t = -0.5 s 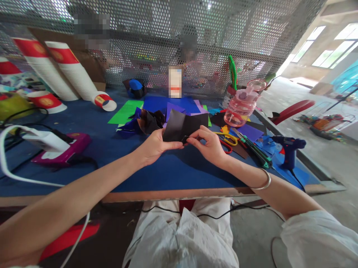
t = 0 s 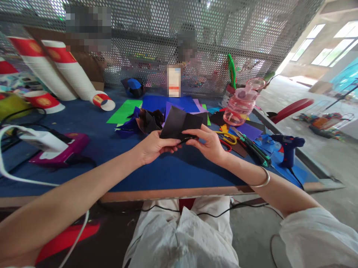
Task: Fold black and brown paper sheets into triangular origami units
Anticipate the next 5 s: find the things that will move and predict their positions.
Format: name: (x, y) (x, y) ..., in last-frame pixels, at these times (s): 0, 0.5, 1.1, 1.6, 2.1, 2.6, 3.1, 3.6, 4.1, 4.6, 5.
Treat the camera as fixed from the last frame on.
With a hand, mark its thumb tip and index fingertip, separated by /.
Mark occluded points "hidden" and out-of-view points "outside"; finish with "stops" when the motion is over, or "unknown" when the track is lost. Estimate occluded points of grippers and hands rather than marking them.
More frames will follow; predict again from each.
right hand: (185, 142)/(182, 136) (184, 140)/(190, 143) (186, 138)/(196, 141) (185, 139)/(198, 128) (184, 138)/(189, 138) (188, 133)/(192, 136) (187, 134)/(192, 139) (187, 133)/(193, 138) (186, 137)/(190, 140) (183, 138)/(185, 144) (183, 140)/(187, 144)

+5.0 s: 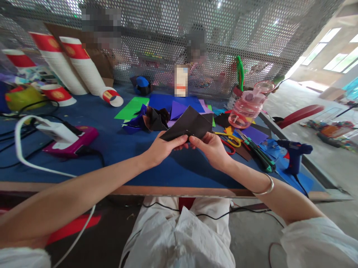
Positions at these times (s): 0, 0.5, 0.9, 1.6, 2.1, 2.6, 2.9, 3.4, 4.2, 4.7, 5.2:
right hand: (188, 139)/(191, 144) (189, 137)/(194, 142) (193, 137)/(196, 143) (189, 141)/(192, 146) (193, 133)/(195, 140) (189, 137)/(190, 141) (187, 142)/(189, 143) (190, 139)/(193, 140) (195, 134)/(197, 139) (190, 135)/(190, 138) (191, 138)/(194, 142)

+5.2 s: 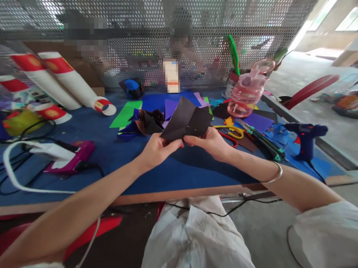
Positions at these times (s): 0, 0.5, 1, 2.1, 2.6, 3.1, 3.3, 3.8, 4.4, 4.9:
black folded origami paper: (186, 120) (190, 117) (181, 144) (187, 150) (188, 150) (189, 150) (189, 149) (187, 149) (185, 149) (185, 150)
left hand: (184, 144)/(182, 147) (176, 141)/(176, 115) (176, 156)/(184, 156) (185, 158)/(185, 162) (187, 158)/(184, 159) (186, 158)/(183, 156) (186, 157)/(183, 159) (183, 160)/(181, 162) (186, 186)/(182, 161) (179, 187)/(182, 162)
right hand: (183, 139)/(189, 142) (192, 122)/(199, 128) (199, 141)/(194, 136) (203, 165)/(190, 172) (203, 164)/(190, 173) (207, 162)/(192, 171) (206, 162)/(189, 168) (200, 165)/(186, 169) stops

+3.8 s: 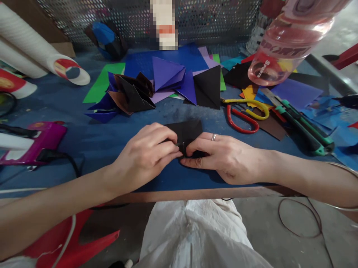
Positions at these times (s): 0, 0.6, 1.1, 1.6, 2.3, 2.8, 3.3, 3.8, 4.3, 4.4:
left hand: (178, 151)/(176, 153) (181, 189)/(176, 153) (172, 187)/(177, 153) (164, 180)/(177, 151) (161, 175)/(174, 154) (175, 190)/(178, 164) (165, 175)/(166, 150) (177, 177)/(172, 151) (176, 176)/(176, 152) (169, 170)/(169, 147)
right hand: (202, 160)/(181, 164) (202, 161)/(182, 164) (200, 164)/(182, 165) (200, 167)/(183, 165) (203, 164)/(182, 168) (199, 169)/(182, 166) stops

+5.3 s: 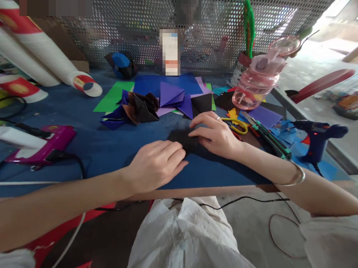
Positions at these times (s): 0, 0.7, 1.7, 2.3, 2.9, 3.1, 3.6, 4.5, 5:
black folded origami paper: (183, 139) (186, 149) (182, 149) (182, 148) (182, 147) (183, 147) (183, 147) (188, 148) (188, 148)
left hand: (185, 159)/(182, 155) (164, 167)/(179, 167) (163, 171)/(177, 172) (167, 170)/(179, 167) (178, 182)/(186, 165) (178, 183)/(185, 165) (179, 182)/(185, 165) (175, 182)/(185, 168) (176, 184)/(188, 171)
right hand: (198, 134)/(190, 139) (195, 171)/(193, 170) (186, 156)/(192, 157) (187, 156)/(193, 157) (185, 157)/(195, 154) (184, 158)/(195, 155) (184, 160)/(194, 152) (191, 158)/(197, 145) (191, 161)/(195, 143)

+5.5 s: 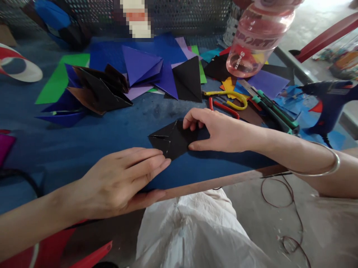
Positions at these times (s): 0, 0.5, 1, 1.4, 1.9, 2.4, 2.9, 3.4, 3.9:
black folded origami paper: (175, 138) (175, 139) (175, 138) (175, 149) (170, 150) (170, 151) (167, 149) stops
left hand: (159, 184)/(172, 167) (153, 184)/(166, 166) (155, 180)/(166, 164) (153, 166)/(163, 157) (140, 157)/(160, 150) (145, 182)/(166, 175) (145, 184)/(166, 182) (145, 186)/(165, 185) (143, 187)/(167, 184)
right hand: (191, 146)/(185, 131) (203, 137)/(185, 127) (204, 125)/(175, 119) (192, 143)/(190, 148) (186, 172)/(184, 168) (187, 173)/(185, 168) (177, 159)/(184, 157) (177, 155)/(184, 153) (175, 154)/(183, 152)

